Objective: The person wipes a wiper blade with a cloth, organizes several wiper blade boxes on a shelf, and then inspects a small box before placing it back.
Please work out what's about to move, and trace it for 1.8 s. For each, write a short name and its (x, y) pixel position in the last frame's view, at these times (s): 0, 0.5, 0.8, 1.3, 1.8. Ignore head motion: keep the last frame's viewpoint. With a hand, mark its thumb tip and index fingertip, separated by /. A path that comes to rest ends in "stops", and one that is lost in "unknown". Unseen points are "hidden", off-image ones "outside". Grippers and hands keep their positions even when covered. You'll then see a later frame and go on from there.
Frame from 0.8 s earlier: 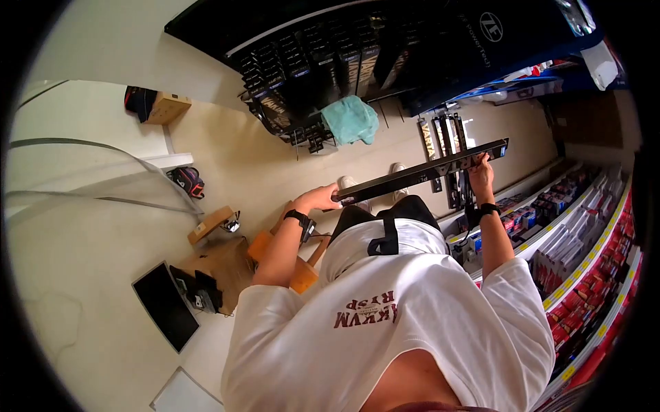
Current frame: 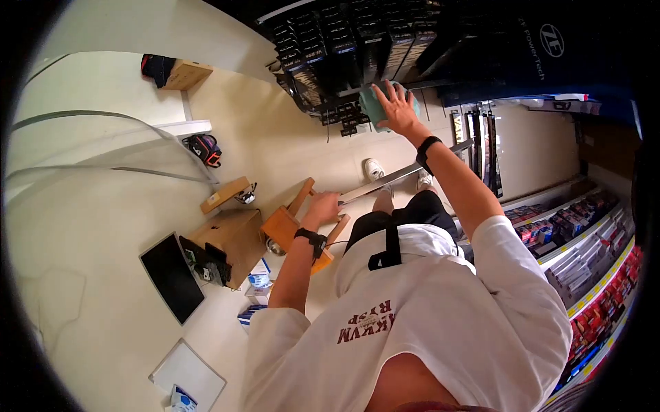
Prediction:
long black wiper blade box: (406, 172) (406, 147) (434, 147) (455, 161) (459, 174)
teal cleaning cloth: (384, 105) (397, 119) (391, 161) (399, 165) (463, 161)
left hand: (342, 206)/(337, 201) (349, 191)/(343, 184) (362, 182)/(355, 175) (377, 178)/(375, 174) (367, 189)/(375, 175)
right hand: (381, 118)/(375, 84) (404, 121)/(400, 89) (394, 161)/(387, 128) (414, 166)/(404, 155) (477, 167)/(474, 151)

